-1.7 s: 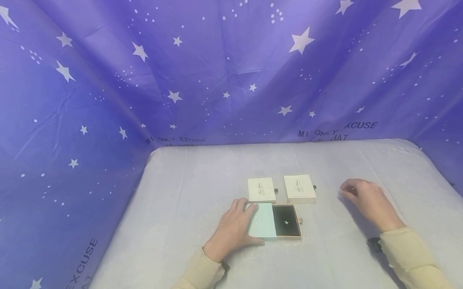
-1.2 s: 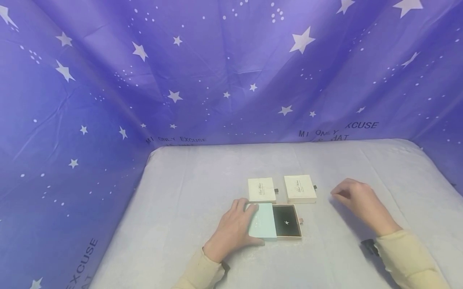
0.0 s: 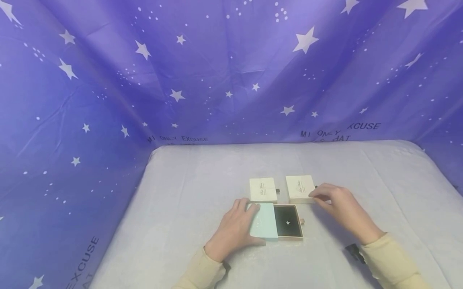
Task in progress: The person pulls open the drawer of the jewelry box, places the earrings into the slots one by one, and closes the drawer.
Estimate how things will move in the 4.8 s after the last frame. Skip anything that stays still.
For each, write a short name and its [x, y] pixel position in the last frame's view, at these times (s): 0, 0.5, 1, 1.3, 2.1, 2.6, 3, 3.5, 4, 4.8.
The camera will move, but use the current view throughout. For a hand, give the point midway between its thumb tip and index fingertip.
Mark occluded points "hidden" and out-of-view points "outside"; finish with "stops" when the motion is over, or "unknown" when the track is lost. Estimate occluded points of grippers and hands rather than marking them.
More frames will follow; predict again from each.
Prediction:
small silver earring: hidden hidden [290, 213] [285, 216] [276, 219] stops
right hand: [319, 200] [310, 207] [298, 214] [292, 218] [283, 222] [282, 222] [284, 220] [292, 218] [301, 215] [309, 221]

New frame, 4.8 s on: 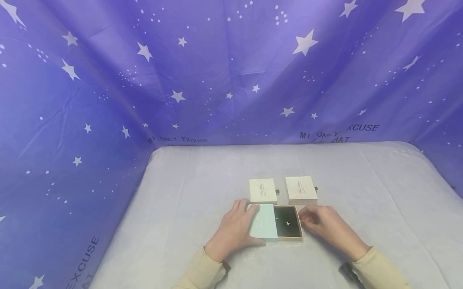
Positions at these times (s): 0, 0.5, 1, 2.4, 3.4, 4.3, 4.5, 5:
light blue jewelry box with drawer: [276, 222] [274, 222] [270, 222] [263, 222] [263, 221] [264, 220] [262, 217] [248, 204]
left hand: [268, 225] [268, 225] [269, 225] [269, 225] [268, 225] [270, 225] [266, 221] [254, 208]
right hand: [308, 221] [305, 222] [295, 221] [284, 221] [278, 221] [279, 226] [275, 222] [262, 209]

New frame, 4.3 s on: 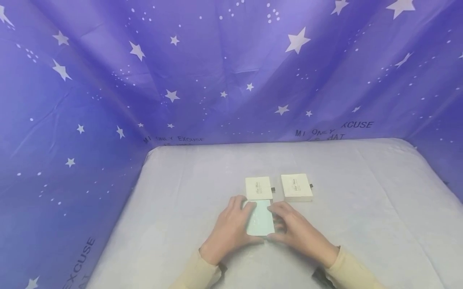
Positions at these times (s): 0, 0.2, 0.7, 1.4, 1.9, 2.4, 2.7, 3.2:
light blue jewelry box with drawer: [260, 218] [257, 215] [243, 203] [229, 195] stops
left hand: [265, 223] [262, 219] [249, 206] [234, 199] [231, 198] [229, 199] [229, 199] [234, 188]
right hand: [274, 224] [270, 220] [257, 207] [243, 201] [240, 199] [236, 200] [236, 200] [244, 195]

